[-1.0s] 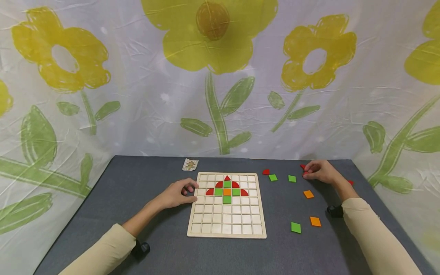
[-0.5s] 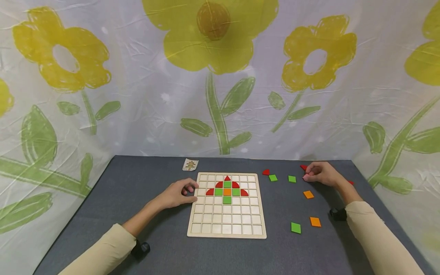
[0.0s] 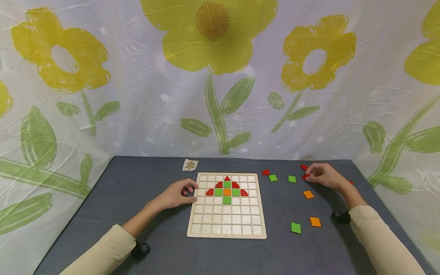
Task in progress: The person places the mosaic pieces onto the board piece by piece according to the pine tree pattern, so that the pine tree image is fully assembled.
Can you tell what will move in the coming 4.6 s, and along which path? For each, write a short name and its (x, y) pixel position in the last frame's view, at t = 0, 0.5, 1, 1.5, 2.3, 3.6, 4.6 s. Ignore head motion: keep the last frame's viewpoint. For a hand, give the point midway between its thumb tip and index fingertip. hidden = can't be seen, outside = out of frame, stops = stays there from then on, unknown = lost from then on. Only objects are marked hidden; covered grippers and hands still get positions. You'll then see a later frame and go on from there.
red quarter-circle mosaic piece: (305, 176) (304, 178) (297, 179) (287, 182) (269, 189) (234, 195) (219, 199)
right hand: (299, 176) (298, 178) (290, 179) (280, 183) (262, 187) (229, 193) (214, 196)

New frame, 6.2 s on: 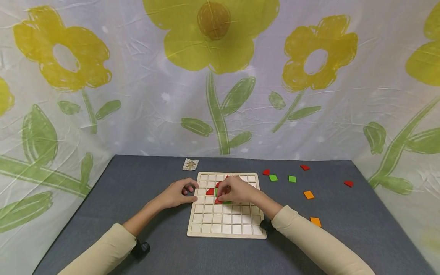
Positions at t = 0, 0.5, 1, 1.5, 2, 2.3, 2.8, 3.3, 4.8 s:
right hand: (214, 197) (219, 196) (239, 186) (257, 177) (264, 172) (264, 171) (260, 171) (259, 172) (264, 171)

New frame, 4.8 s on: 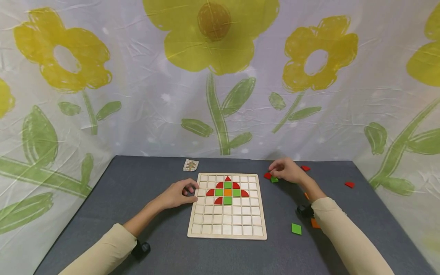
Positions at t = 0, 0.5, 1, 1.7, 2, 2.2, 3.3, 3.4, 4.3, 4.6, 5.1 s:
red quarter-circle mosaic piece: (267, 176) (267, 178) (269, 177) (272, 179) (273, 180) (272, 181) (257, 192) (255, 194) (243, 200) (239, 200) (236, 201)
right hand: (264, 172) (263, 176) (263, 175) (265, 177) (265, 179) (264, 179) (251, 190) (249, 191) (236, 197) (233, 198) (230, 198)

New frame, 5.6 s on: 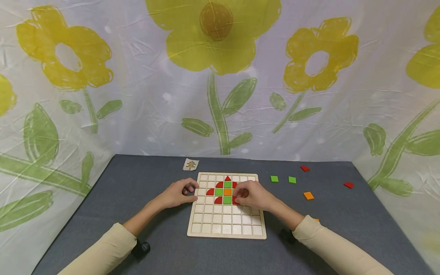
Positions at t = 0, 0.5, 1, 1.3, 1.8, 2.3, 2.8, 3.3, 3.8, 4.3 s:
right hand: (229, 198) (230, 199) (230, 199) (230, 199) (231, 198) (239, 197) (260, 194) (281, 197) (300, 206) (304, 219)

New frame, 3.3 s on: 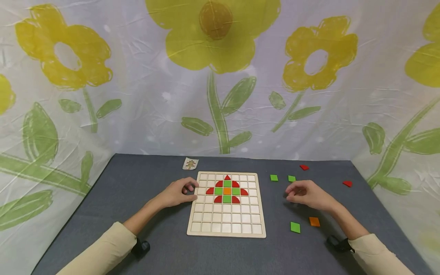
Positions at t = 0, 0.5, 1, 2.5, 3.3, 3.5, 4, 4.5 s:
orange square mosaic piece: (314, 222) (314, 222) (314, 222) (314, 220) (298, 213) (291, 212) (273, 208) (249, 206)
right hand: (281, 195) (300, 205) (304, 217) (302, 219) (290, 209) (284, 209) (267, 206) (243, 203)

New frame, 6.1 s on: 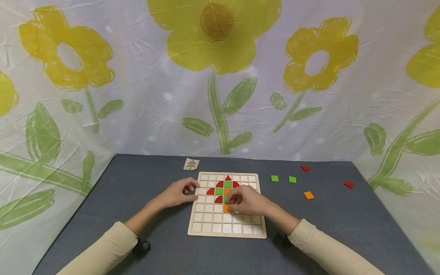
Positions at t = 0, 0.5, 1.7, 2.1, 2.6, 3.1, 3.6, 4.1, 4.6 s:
green square mosaic piece: (296, 228) (296, 228) (296, 228) (296, 228) (296, 228) (296, 227) (294, 224) (288, 219) (280, 214)
right hand: (223, 205) (236, 201) (285, 212) (287, 221) (287, 226) (287, 226) (287, 225) (282, 218) (274, 212)

